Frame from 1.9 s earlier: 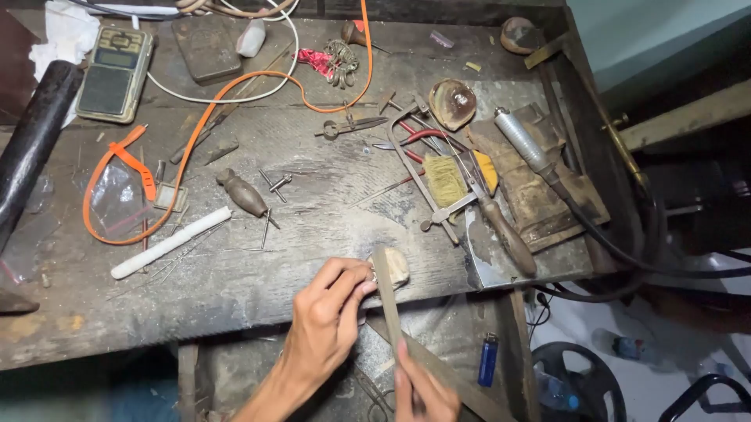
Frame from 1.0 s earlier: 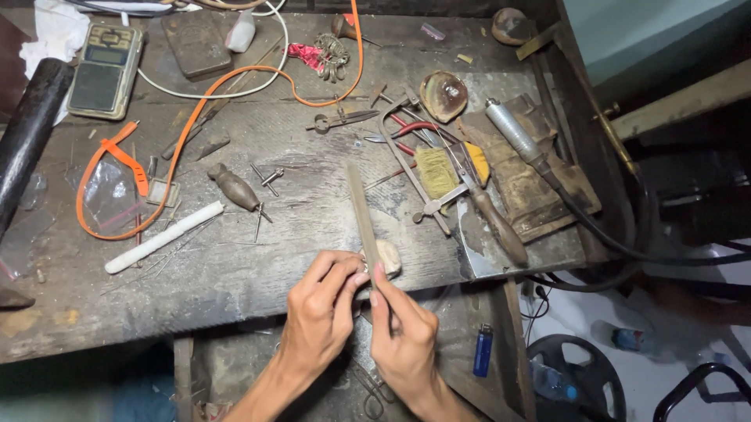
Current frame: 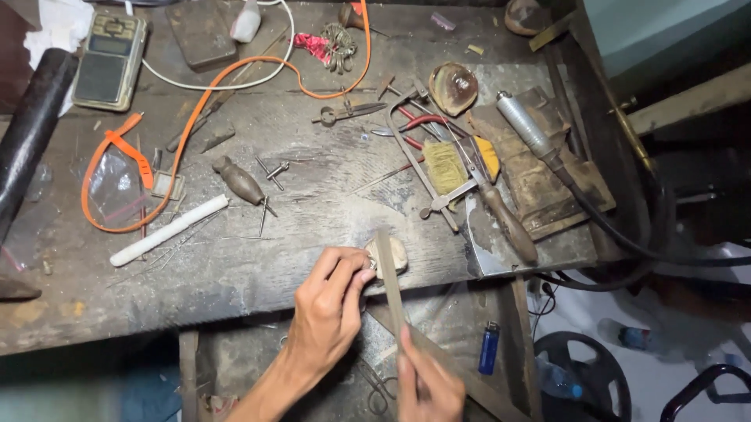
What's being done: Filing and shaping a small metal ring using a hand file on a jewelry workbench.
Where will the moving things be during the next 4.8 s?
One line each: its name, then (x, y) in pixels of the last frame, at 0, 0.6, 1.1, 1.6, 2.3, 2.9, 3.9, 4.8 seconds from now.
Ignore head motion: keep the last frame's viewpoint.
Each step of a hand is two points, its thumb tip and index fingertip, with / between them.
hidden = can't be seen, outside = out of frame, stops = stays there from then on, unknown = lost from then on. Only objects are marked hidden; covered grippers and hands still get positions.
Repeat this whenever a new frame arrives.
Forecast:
flat metal file with wooden handle: (401, 332) (385, 271) (388, 292) (404, 358) (404, 353) (401, 334) (411, 353) (401, 334)
right hand: (400, 358)/(404, 332) (385, 304)/(390, 275) (386, 318)/(387, 294) (404, 380)/(399, 357) (404, 373)/(401, 354) (400, 359)/(404, 335) (411, 375)/(409, 355) (397, 351)/(398, 330)

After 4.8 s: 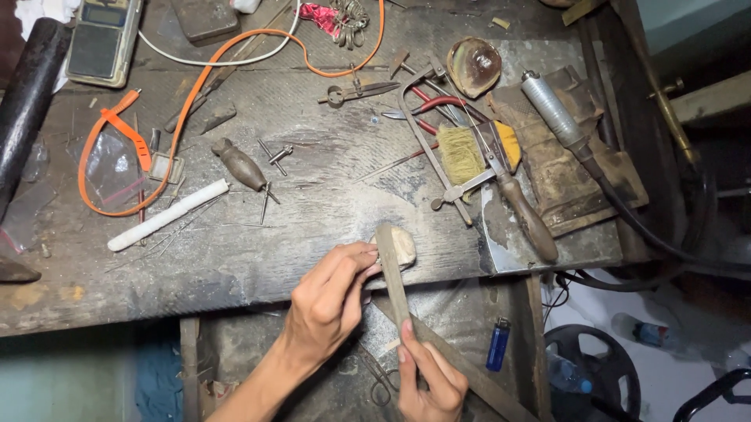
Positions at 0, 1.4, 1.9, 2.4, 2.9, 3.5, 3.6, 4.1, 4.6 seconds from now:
flat metal file with wooden handle: (406, 328) (396, 299) (404, 314) (397, 304) (396, 292) (399, 308) (397, 303) (386, 258) (403, 318)
right hand: (401, 345)/(403, 324) (396, 328)/(398, 302) (401, 343)/(407, 318) (396, 330)/(399, 305) (394, 322)/(397, 291) (397, 333)/(400, 310) (398, 329)/(398, 305) (391, 291)/(388, 262) (401, 344)/(404, 318)

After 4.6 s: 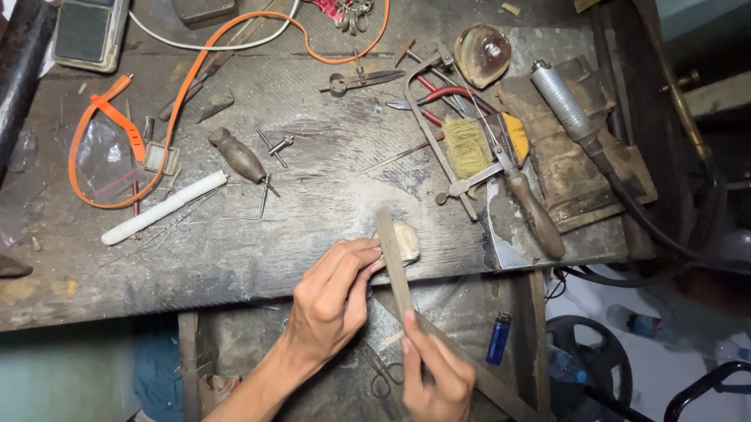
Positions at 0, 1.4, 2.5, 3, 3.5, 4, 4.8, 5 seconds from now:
flat metal file with wooden handle: (407, 314) (424, 347) (399, 286) (411, 347) (411, 353) (407, 346) (392, 266) (398, 268)
right hand: (405, 340)/(408, 315) (429, 390)/(429, 353) (397, 323)/(402, 291) (413, 374)/(408, 347) (419, 386)/(411, 358) (408, 375)/(407, 346) (393, 299)/(394, 266) (404, 307)/(405, 267)

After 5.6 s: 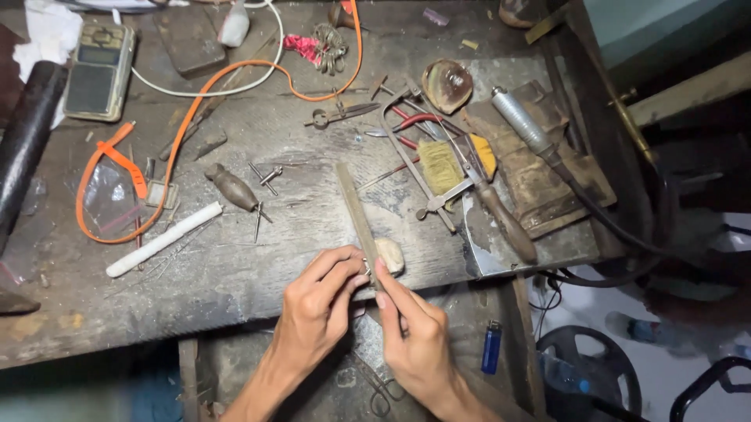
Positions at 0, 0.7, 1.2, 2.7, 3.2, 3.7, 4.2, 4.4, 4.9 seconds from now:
flat metal file with wooden handle: (375, 268) (422, 265) (420, 271) stops
left hand: (355, 273)/(365, 268) (372, 288)/(352, 256) (393, 358)/(392, 354) (409, 321)/(428, 329) (405, 320)/(415, 323) (403, 316)/(413, 318) (401, 317)/(412, 317) (404, 318)/(411, 319) (382, 322)/(337, 343)
right hand: (381, 300)/(378, 263) (419, 283)/(428, 254) (428, 195)/(427, 175) outside outside outside outside outside (470, 59)/(476, 22)

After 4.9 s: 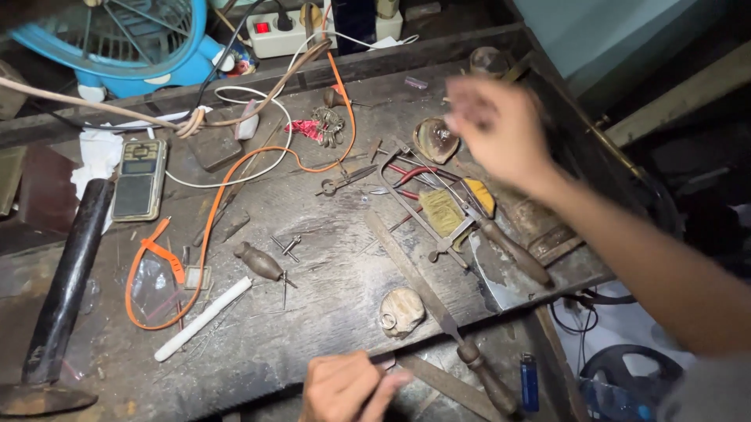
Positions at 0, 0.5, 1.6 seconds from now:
left hand: (410, 371)/(371, 398) outside (388, 334)/(383, 328)
right hand: (448, 120)/(446, 90) outside (448, 374)/(448, 329)

